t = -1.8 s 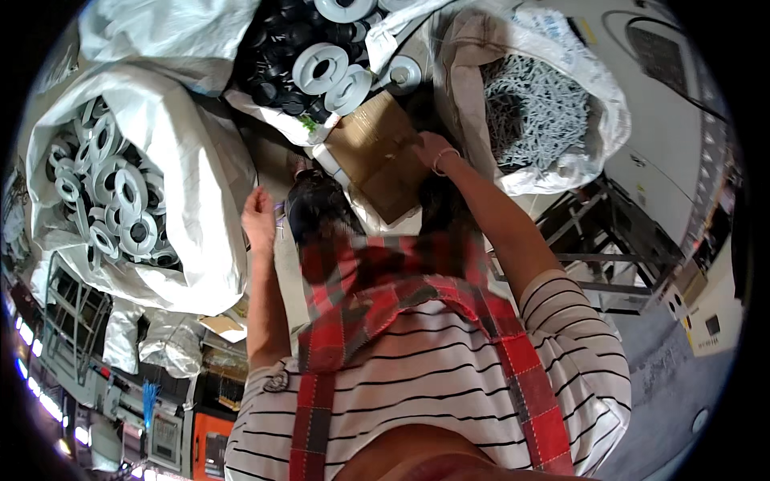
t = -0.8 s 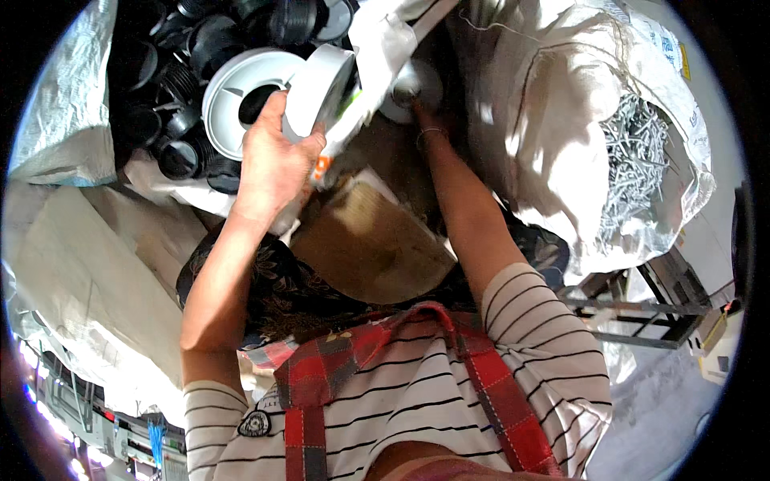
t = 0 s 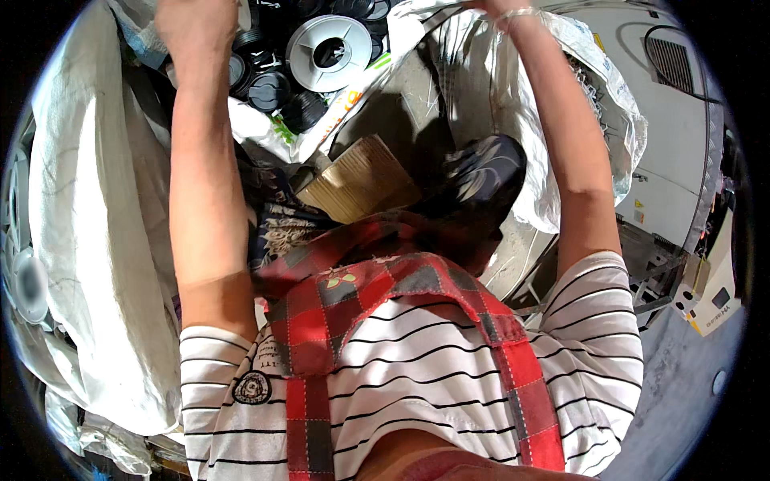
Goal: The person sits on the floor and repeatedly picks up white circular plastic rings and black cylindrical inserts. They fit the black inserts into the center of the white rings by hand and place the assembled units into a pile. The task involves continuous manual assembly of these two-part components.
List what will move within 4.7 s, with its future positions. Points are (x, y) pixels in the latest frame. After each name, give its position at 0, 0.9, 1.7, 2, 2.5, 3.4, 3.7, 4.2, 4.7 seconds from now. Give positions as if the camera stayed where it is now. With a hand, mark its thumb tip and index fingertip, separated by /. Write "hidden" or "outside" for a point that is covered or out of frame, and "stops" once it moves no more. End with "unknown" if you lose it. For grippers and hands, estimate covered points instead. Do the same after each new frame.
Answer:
white plastic ring: hidden (221, 18) (246, 10) (256, 1) outside (278, 13) (277, 15) outside outside
left hand: outside outside (260, 0)/outside outside outside/(195, 3) (181, 31)/(140, 14) (283, 75)/(275, 27) outside outside
right hand: outside (409, 101)/(420, 107) (381, 133)/(388, 127) (396, 112)/(399, 105) (636, 118)/(655, 122) (341, 35)/(344, 11) (329, 29)/(329, 17) outside/(350, 0) outside

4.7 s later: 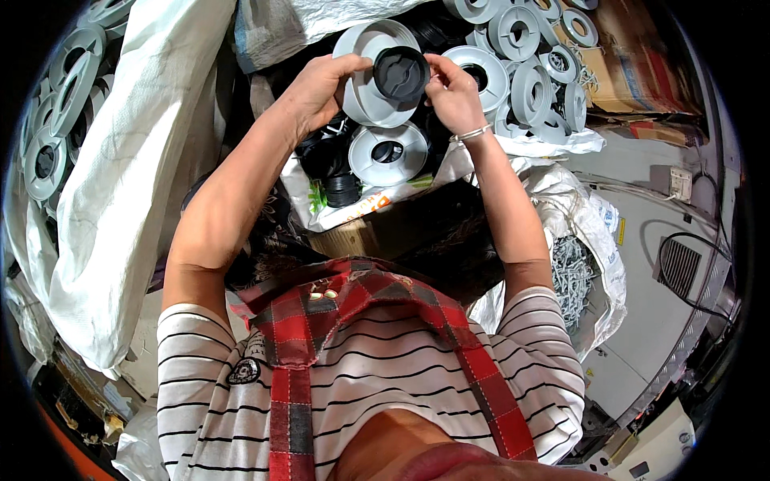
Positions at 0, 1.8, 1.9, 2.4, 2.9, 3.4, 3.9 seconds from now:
white plastic ring: (377, 72) (373, 102) (378, 94) (343, 56) (279, 90) stops
white plastic ring: (387, 153) (387, 153) (387, 153) (387, 153) (387, 55) (331, 69) (341, 66)
black threaded insert: (401, 73) (402, 103) (403, 93) (348, 89) (293, 90) stops
black threaded insert: hidden hidden hidden hidden hidden (391, 82) (382, 68)
left hand: (366, 60)/(375, 61) (382, 76)/(392, 81) (388, 81)/(397, 83) (370, 89)/(333, 33) (378, 108)/(361, 82) (353, 46)/(343, 64) (342, 49)/(349, 56)
right hand: (423, 79)/(419, 60) (400, 126)/(399, 73) (393, 120)/(408, 75) (396, 121)/(415, 83) (406, 94)/(410, 81) (382, 100)/(393, 74) (378, 97)/(392, 74)

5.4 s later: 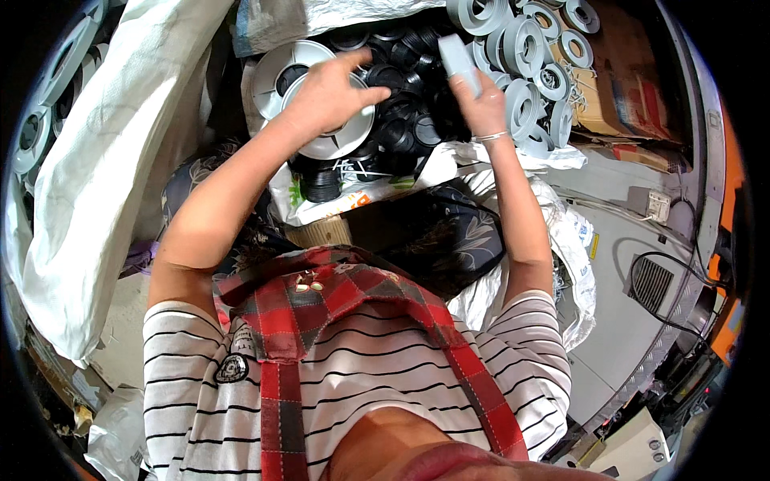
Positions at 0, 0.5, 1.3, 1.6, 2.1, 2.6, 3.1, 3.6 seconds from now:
white plastic ring: (460, 66) (353, 41) (401, 85) (403, 85) (396, 50) (331, 40) (331, 54) (331, 54)
white plastic ring: (476, 10) (476, 10) (476, 10) (476, 10) (476, 10) (479, 7) (362, 46) (410, 59)
black threaded insert: hidden (414, 46) (412, 90) (418, 88) (407, 56) (330, 40) hidden hidden
black threaded insert: hidden hidden hidden hidden hidden hidden (416, 44) (430, 61)
left hand: (385, 98)/(362, 51) (364, 41)/(364, 44) (399, 53)/(405, 65) (402, 62)/(411, 66) (405, 69)/(399, 66) (382, 71)/(354, 33) (380, 35)/(373, 48) (403, 31)/(412, 46)
right hand: (454, 79)/(464, 69) (416, 52)/(425, 48) (412, 113)/(420, 64) (410, 111)/(426, 62) (407, 78)/(407, 74) (448, 27)/(475, 15) (417, 54)/(427, 28) (425, 59)/(438, 39)

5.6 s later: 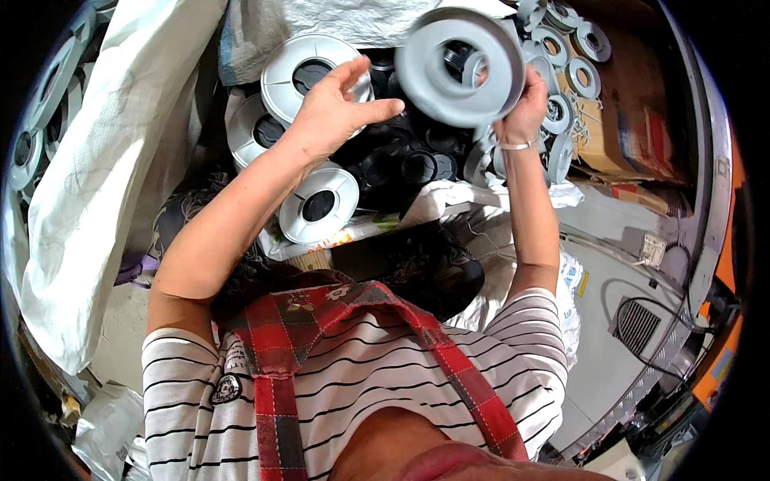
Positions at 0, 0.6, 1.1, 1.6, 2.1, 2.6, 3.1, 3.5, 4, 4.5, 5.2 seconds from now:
white plastic ring: (460, 67) (383, 93) (406, 165) (405, 168) (332, 65) (319, 82) stops
white plastic ring: hidden (534, 93) (534, 93) (534, 93) (534, 80) (393, 84) (409, 116) (416, 151) (421, 71) (329, 52) (329, 52)
white plastic ring: hidden hidden hidden hidden hidden (518, 84) (518, 84) (518, 84) (518, 84) (484, 84) (413, 103)
black threaded insert: hidden (453, 80) (434, 144) (434, 130) (330, 52) (328, 54) (328, 54) (328, 54) (328, 54) hidden hidden
black threaded insert: hidden hidden hidden hidden hidden (459, 57) (437, 104) (443, 139) (390, 82) (333, 31) (333, 31)
left hand: (395, 97)/(384, 85) (398, 74)/(398, 86) (414, 96)/(420, 112) (416, 106)/(424, 117) (386, 99)/(366, 50) (390, 73)/(388, 74) (411, 75)/(419, 86) (422, 103)/(426, 113) (419, 113)/(398, 48) (420, 87)/(378, 31) (419, 85)/(428, 88)
right hand: (520, 63)/(489, 56) (464, 71)/(469, 68) (435, 166)/(429, 107) (423, 149)/(434, 106) (515, 80)/(535, 82) (463, 44)/(478, 47) (447, 98)/(455, 85) (443, 167)/(444, 103) (473, 80)/(491, 86) (537, 83)/(509, 72) (439, 125)/(452, 100)

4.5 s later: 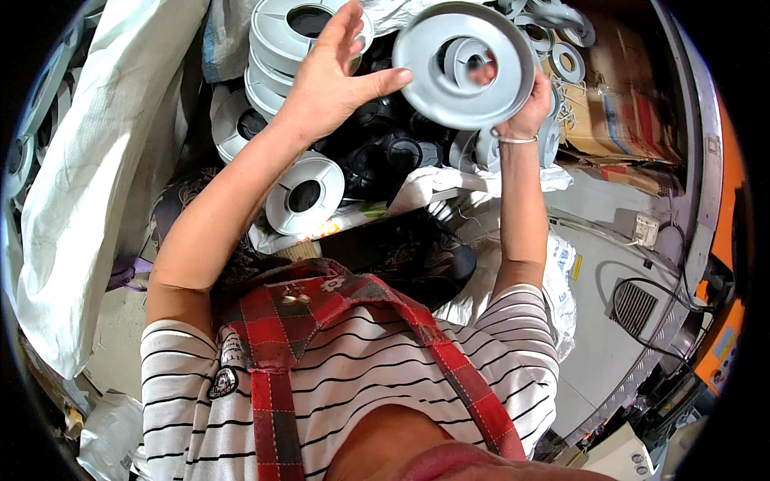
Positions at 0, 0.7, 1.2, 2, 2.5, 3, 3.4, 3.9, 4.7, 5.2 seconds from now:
white plastic ring: (463, 66) (391, 84) (406, 114) (304, 5) (303, 14) stops
white plastic ring: hidden (472, 72) (472, 72) (476, 67) (428, 85) (374, 75) (409, 113) (418, 95) outside outside
white plastic ring: hidden hidden hidden hidden hidden hidden hidden hidden (434, 95) (380, 102)
black threaded insert: hidden (419, 82) (432, 123) (352, 37) outside outside hidden hidden hidden hidden
black threaded insert: hidden hidden hidden hidden hidden (446, 62) (434, 115) (442, 102) hidden hidden
left hand: (396, 69)/(354, 19) (395, 67)/(406, 71) (406, 92)/(421, 101) (359, 54)/outside (402, 81)/(402, 69) (401, 80)/(391, 71) (413, 97)/(423, 105) (428, 112)/(427, 97) (409, 80)/(398, 77) (389, 75)/(387, 85)
right hand: (516, 63)/(487, 53) (418, 107)/(431, 82) (436, 150)/(424, 99) (450, 72)/(478, 70) (494, 48)/(459, 41) (426, 75)/(458, 46) (430, 144)/(432, 85) (434, 127)/(445, 108) (440, 151)/(441, 110) (439, 56)/(435, 46)

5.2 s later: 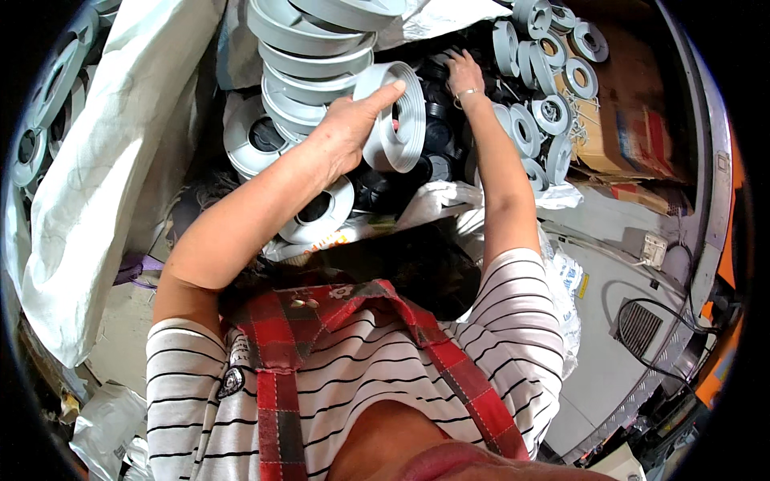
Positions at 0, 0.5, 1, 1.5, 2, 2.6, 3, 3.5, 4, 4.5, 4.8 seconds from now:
white plastic ring: (261, 135) (261, 135) (261, 135) (261, 135) (261, 135) (261, 135) (261, 135) (261, 135) (261, 135) (288, 114) (279, 125)
white plastic ring: (300, 131) (300, 131) (300, 131) (300, 131) (300, 131) (300, 131) (318, 149) (317, 128) hidden hidden hidden
white plastic ring: (302, 113) (302, 113) (302, 113) (302, 113) (302, 113) (302, 113) (319, 122) (340, 110) hidden hidden hidden
white plastic ring: (309, 88) (309, 88) (309, 88) (309, 88) (309, 88) (309, 88) (320, 92) (367, 89) hidden hidden hidden
white plastic ring: (314, 61) (314, 61) (314, 61) (314, 61) (314, 61) (314, 61) (319, 65) (393, 77) hidden hidden hidden
white plastic ring: (310, 28) (310, 28) (310, 28) (310, 28) (310, 28) (310, 28) (333, 31) (425, 60) hidden hidden hidden
white plastic ring: (346, 7) (346, 7) (346, 7) (346, 7) (346, 7) (346, 7) (352, 4) (458, 49) hidden hidden hidden
white plastic ring: (391, 117) (392, 108) (426, 140) (419, 152) (422, 118) outside outside (493, 35) hidden hidden hidden
black threaded insert: (267, 135) (267, 135) (267, 135) (267, 135) (267, 135) (267, 135) (267, 135) (267, 135) (267, 135) (282, 114) (287, 127)
black threaded insert: (443, 63) (463, 106) (446, 145) (448, 153) (449, 120) outside outside hidden hidden hidden hidden
left hand: (400, 90)/(398, 99) (414, 109)/(409, 110) (425, 115)/(437, 127) (417, 122)/(435, 128) (433, 156)/(430, 109) (271, 50)/(288, 65) (278, 52)/(288, 74) (331, 63)/(326, 90) unknown
right hand: (451, 69)/(448, 59) (472, 113)/(477, 111) (440, 170)/(453, 109) (441, 181)/(440, 119) (435, 146)/(464, 111) outside outside (505, 88)/(512, 63) unknown

